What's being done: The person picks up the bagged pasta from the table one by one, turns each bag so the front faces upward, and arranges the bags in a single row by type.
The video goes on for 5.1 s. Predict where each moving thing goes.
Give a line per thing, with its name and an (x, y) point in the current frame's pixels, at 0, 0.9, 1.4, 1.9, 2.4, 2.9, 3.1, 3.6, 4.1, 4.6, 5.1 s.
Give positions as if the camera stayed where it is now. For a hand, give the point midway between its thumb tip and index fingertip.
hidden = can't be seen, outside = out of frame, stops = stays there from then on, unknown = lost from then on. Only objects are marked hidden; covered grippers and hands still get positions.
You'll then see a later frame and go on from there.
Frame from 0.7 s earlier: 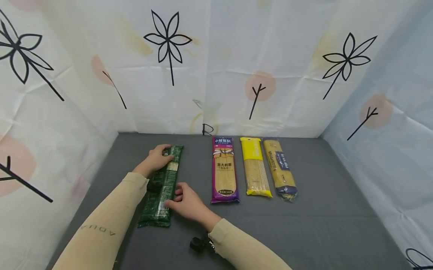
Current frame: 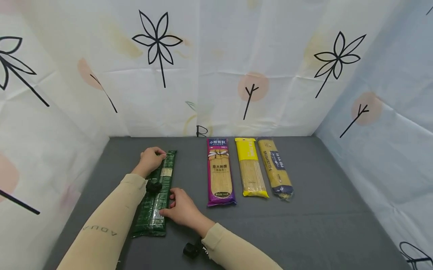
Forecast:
green bag of spaghetti with red label: (156, 196) (167, 189) (173, 179) (178, 176) (182, 168) (183, 152) (182, 151) (181, 156) (182, 159) (183, 166) (185, 171)
left hand: (164, 156) (159, 145) (160, 137) (162, 135) (167, 132) (164, 128) (162, 130) (160, 138) (159, 139) (162, 138) (165, 138)
right hand: (163, 201) (172, 193) (181, 186) (184, 184) (190, 177) (196, 166) (195, 167) (190, 174) (187, 172) (194, 170) (192, 173)

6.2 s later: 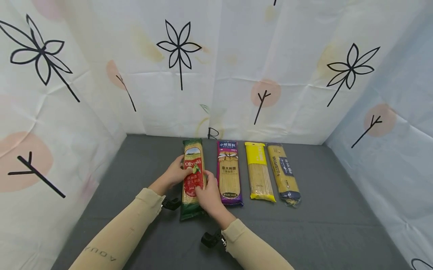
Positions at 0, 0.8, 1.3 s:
left hand: (187, 161) (184, 171) (184, 172)

